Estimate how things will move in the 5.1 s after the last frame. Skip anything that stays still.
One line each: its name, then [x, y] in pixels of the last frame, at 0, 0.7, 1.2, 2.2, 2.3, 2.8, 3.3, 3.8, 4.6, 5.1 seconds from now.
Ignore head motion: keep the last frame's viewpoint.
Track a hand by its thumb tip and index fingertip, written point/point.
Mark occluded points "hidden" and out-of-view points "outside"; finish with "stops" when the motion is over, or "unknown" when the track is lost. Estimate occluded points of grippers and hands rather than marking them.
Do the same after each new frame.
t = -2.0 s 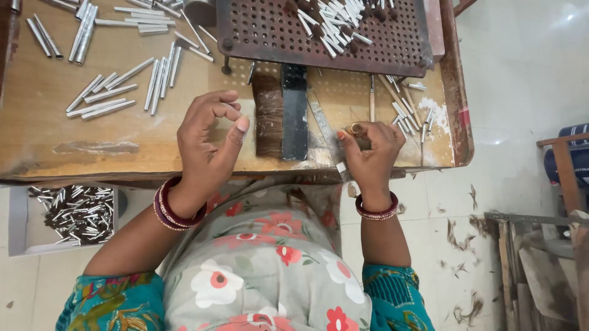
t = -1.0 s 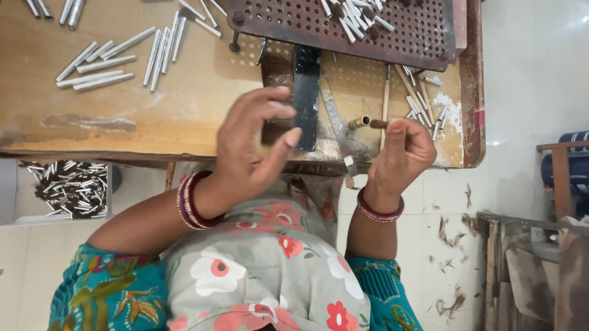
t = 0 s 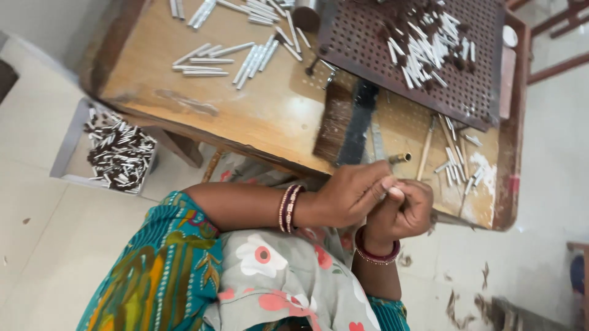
wooden-handled thin tool: [425, 149] [425, 149] [425, 149] [425, 149] [425, 149] [425, 149] [425, 149] [425, 149] [422, 141] [376, 189]
silver metal ferrule: hidden hidden [374, 182] [371, 192] [369, 192] [367, 189] [369, 194] [392, 192] [336, 121] [343, 129]
tuft of brown bristles: [390, 184] [421, 191] [389, 189] [385, 198] [383, 198] [388, 197] hidden hidden hidden hidden
left hand: [389, 179]/[383, 181] [270, 51]/[275, 42] [355, 185]/[366, 176] [357, 189]/[369, 177] [355, 191]/[367, 181] [354, 191]/[365, 181] [361, 201]/[364, 190] [323, 139]/[332, 132] [339, 131]/[336, 127] [341, 134]/[340, 136]
right hand: [394, 186]/[397, 186] [434, 195]/[431, 192] [404, 196]/[398, 189] [379, 198]/[389, 193] [374, 198]/[386, 191] [382, 222]/[409, 185] [362, 237]/[395, 185] [403, 199]/[403, 193] [418, 150]/[426, 153] [375, 191]/[385, 192]

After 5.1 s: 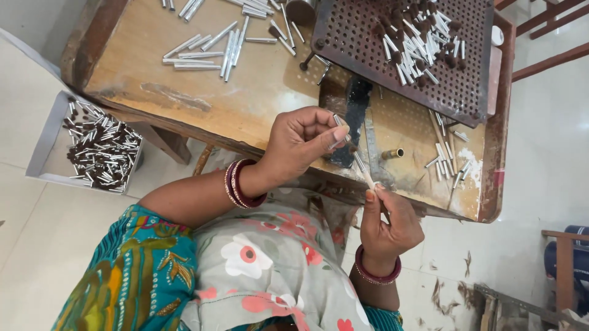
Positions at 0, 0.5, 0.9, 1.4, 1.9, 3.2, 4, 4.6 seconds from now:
wooden-handled thin tool: [373, 187] [373, 184] [416, 153] stops
silver metal ferrule: [341, 126] [348, 143] [366, 184] [363, 191] [357, 191] [377, 217] [355, 182] [429, 72]
tuft of brown bristles: hidden hidden [364, 175] [361, 180] [355, 179] [376, 204] [360, 169] hidden
left hand: [339, 131]/[338, 133] [346, 147]/[339, 151] [365, 185]/[360, 176] [362, 178]/[359, 174] [356, 168]/[350, 174] [339, 229]/[347, 206] [361, 186]/[359, 186] [327, 147]/[328, 102]
right hand: [372, 189]/[381, 189] [374, 185]/[383, 184] [363, 202]/[368, 181] [362, 203]/[366, 192] [355, 203]/[360, 195] [380, 222]/[381, 218] [346, 209]/[352, 201] [417, 97]/[433, 81]

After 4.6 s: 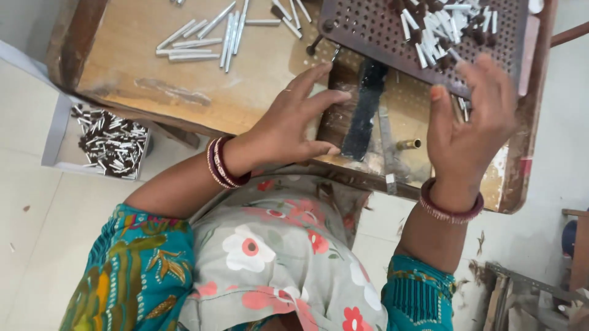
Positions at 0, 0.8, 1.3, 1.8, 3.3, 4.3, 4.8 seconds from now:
small brass cylinder mould: [409, 144] [409, 144] [409, 144] [409, 144] [409, 144] [409, 144] [422, 141]
tuft of brown bristles: hidden hidden hidden [348, 126] [427, 149] hidden hidden
left hand: [336, 139]/[339, 90] [334, 127]/[340, 78] [329, 104]/[315, 63] [334, 137]/[332, 125] [408, 181]/[457, 115] [410, 142]/[426, 86] [351, 100]/[336, 99]
right hand: [441, 86]/[460, 67] [421, 150]/[399, 101] [346, 130]/[349, 128] [346, 126]/[353, 127] [438, 146]/[435, 146] [395, 169]/[439, 131] [401, 141]/[418, 138]

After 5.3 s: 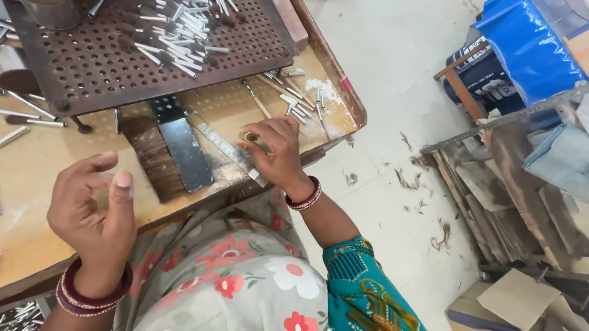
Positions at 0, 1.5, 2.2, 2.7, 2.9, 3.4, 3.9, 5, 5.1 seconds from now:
small brass cylinder mould: [251, 139] [239, 137] [242, 140] [225, 156] stops
tuft of brown bristles: hidden hidden hidden [251, 141] [258, 159] [238, 174] [250, 181] [227, 193] [224, 197]
left hand: [124, 170]/[119, 183] [87, 186]/[101, 178] [109, 177]/[104, 172] [175, 182]/[164, 172] [210, 178]/[205, 157] [227, 184]/[229, 185] [183, 156]/[181, 146] unknown
right hand: [242, 141]/[248, 128] [229, 149]/[240, 138] [237, 148]/[248, 137] [255, 135]/[259, 136] [277, 154]/[273, 155] [250, 191]/[253, 166] [250, 180]/[259, 169] [229, 193]/[234, 188] [226, 196]/[231, 191]

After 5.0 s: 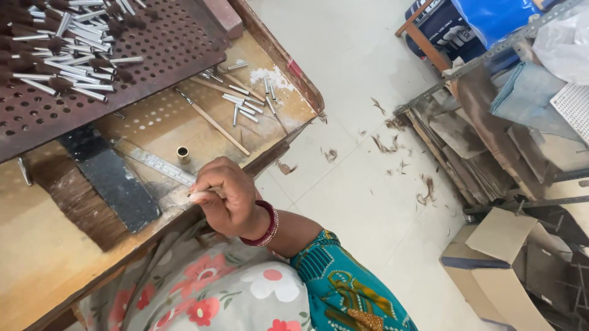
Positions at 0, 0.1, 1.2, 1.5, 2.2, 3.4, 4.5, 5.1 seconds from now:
wooden-handled thin tool: [214, 122] [214, 122] [214, 122] [214, 122] [214, 122] [214, 122] [207, 184] [219, 117]
silver metal ferrule: hidden hidden [181, 210] [181, 213] [181, 218] [176, 214] [97, 192] [144, 208]
tuft of brown bristles: [191, 193] [188, 198] [201, 196] [200, 200] [192, 212] hidden hidden [129, 203]
right hand: [193, 192]/[199, 186] [189, 196]/[195, 190] [209, 193]/[207, 184] [203, 200]/[205, 188] [188, 220]/[197, 199] [205, 221]/[202, 194] [206, 195]/[210, 189] [218, 159]/[223, 144]

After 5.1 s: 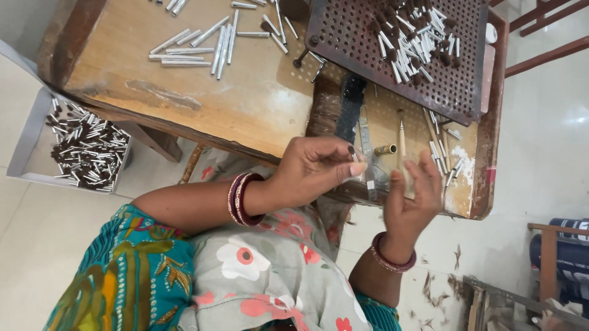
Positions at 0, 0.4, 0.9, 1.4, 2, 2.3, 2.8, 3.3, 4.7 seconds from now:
wooden-handled thin tool: [402, 147] [423, 151] stops
silver metal ferrule: [355, 160] [365, 194] [357, 194] [354, 206] [375, 212] [374, 214] [359, 189] hidden hidden
tuft of brown bristles: [351, 150] [363, 184] [354, 182] [364, 192] [373, 199] [372, 201] [363, 178] hidden hidden
left hand: [356, 169]/[352, 170] [360, 187]/[360, 179] [352, 174]/[353, 178] [360, 198]/[363, 198] [337, 224]/[332, 213] [337, 222]/[333, 216] [360, 194]/[356, 194] [325, 159]/[338, 98] [317, 146]/[317, 140]
right hand: [393, 172]/[402, 166] [360, 199]/[365, 189] [356, 205]/[364, 199] [349, 216]/[359, 208] [379, 217]/[379, 214] [378, 218]/[378, 214] [350, 204]/[358, 198] [405, 95]/[417, 83] [357, 134]/[361, 135]

